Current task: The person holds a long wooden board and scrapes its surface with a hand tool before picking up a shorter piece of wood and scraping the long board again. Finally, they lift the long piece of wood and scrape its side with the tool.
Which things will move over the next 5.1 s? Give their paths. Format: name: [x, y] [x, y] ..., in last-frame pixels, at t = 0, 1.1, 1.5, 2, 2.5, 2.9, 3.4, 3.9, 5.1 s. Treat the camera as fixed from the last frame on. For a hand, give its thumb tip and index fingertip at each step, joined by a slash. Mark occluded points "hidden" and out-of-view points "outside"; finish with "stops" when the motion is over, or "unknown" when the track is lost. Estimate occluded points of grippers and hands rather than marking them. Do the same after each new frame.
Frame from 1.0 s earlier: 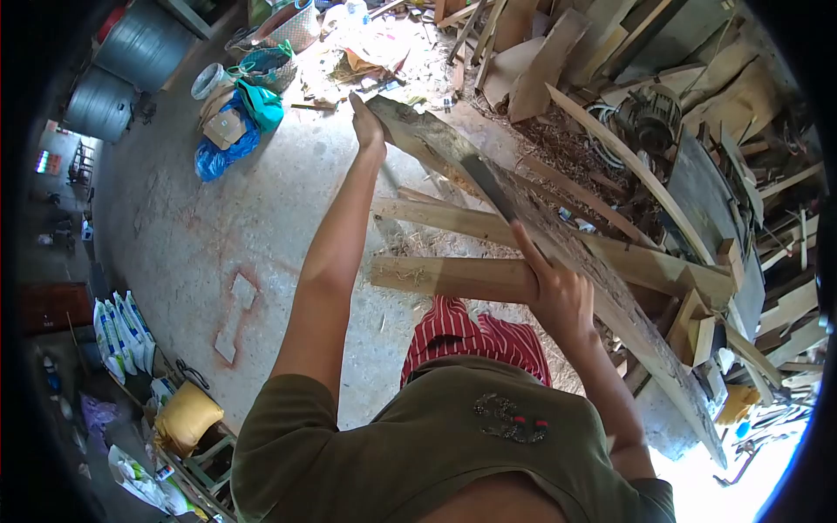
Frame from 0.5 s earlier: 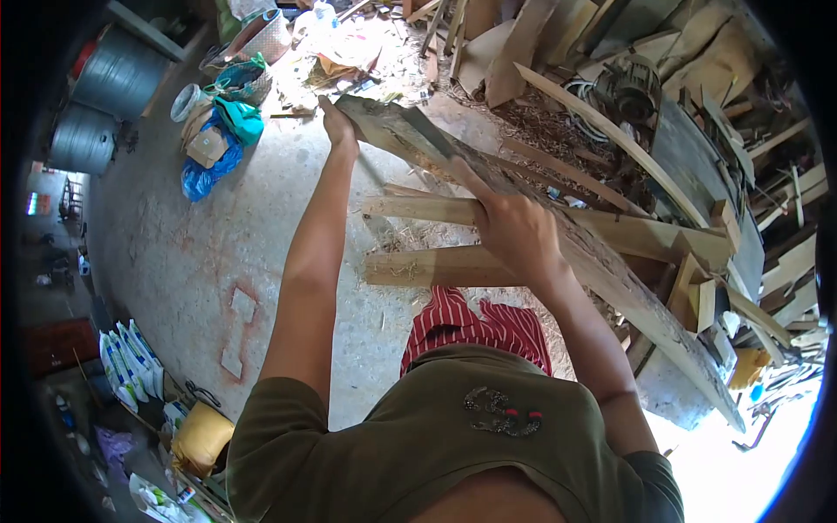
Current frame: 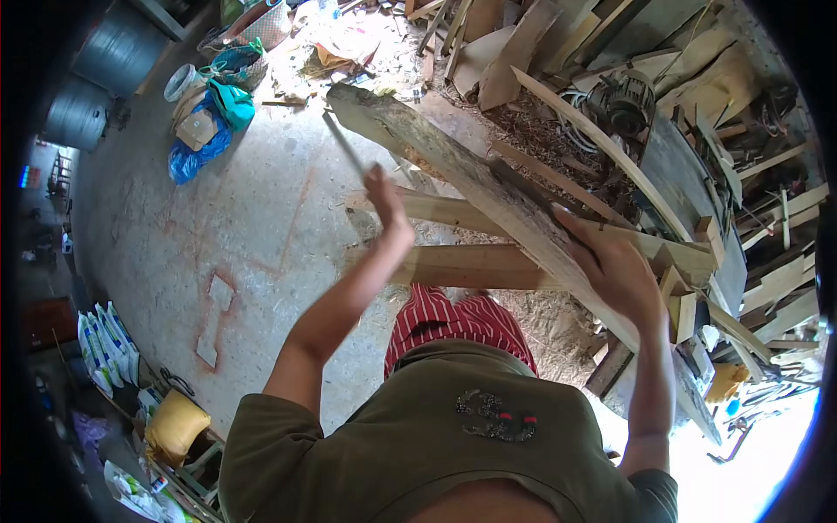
long rough wooden board: [523, 220] [554, 249] [549, 250] [548, 250] [541, 240] [538, 230] [550, 245] [548, 233] [557, 234]
dark metal scraping blade: [527, 190] [536, 214] [510, 199] [494, 185] [447, 140] [440, 130] [471, 153] [452, 141] [530, 173]
left hand: [378, 167]/[379, 169] [556, 222]/[481, 207] [559, 219]/[480, 201] [560, 219]/[484, 204] [561, 215]/[489, 198] [563, 215]/[487, 196] [571, 217]/[491, 195] [562, 213]/[485, 194] [562, 218]/[488, 191]
right hand: [569, 244]/[556, 206] [592, 244]/[570, 219] [572, 237]/[548, 207] [551, 220]/[525, 189] [514, 186]/[490, 154] [500, 173]/[475, 139] [537, 197]/[508, 163] [516, 180]/[487, 149] [585, 216]/[563, 186]

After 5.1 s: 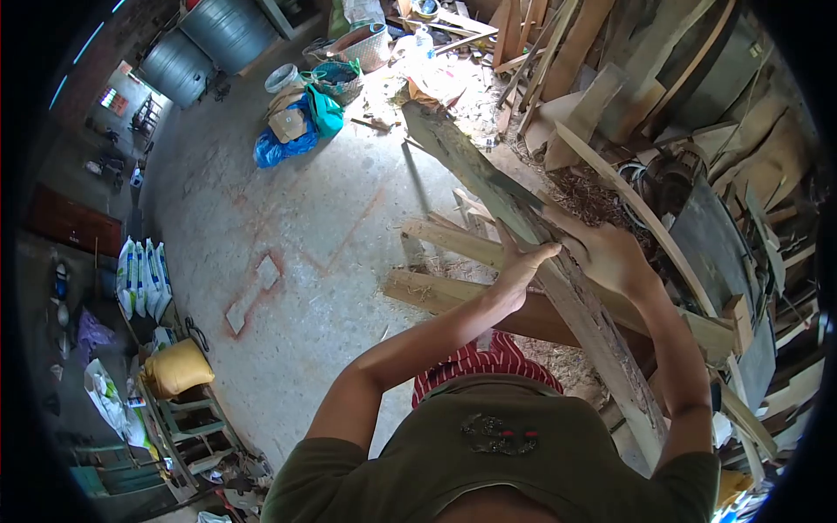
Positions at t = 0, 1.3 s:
dark metal scraping blade: [521, 194] [476, 144]
right hand: [568, 239]/[550, 209] [514, 181]/[499, 160]

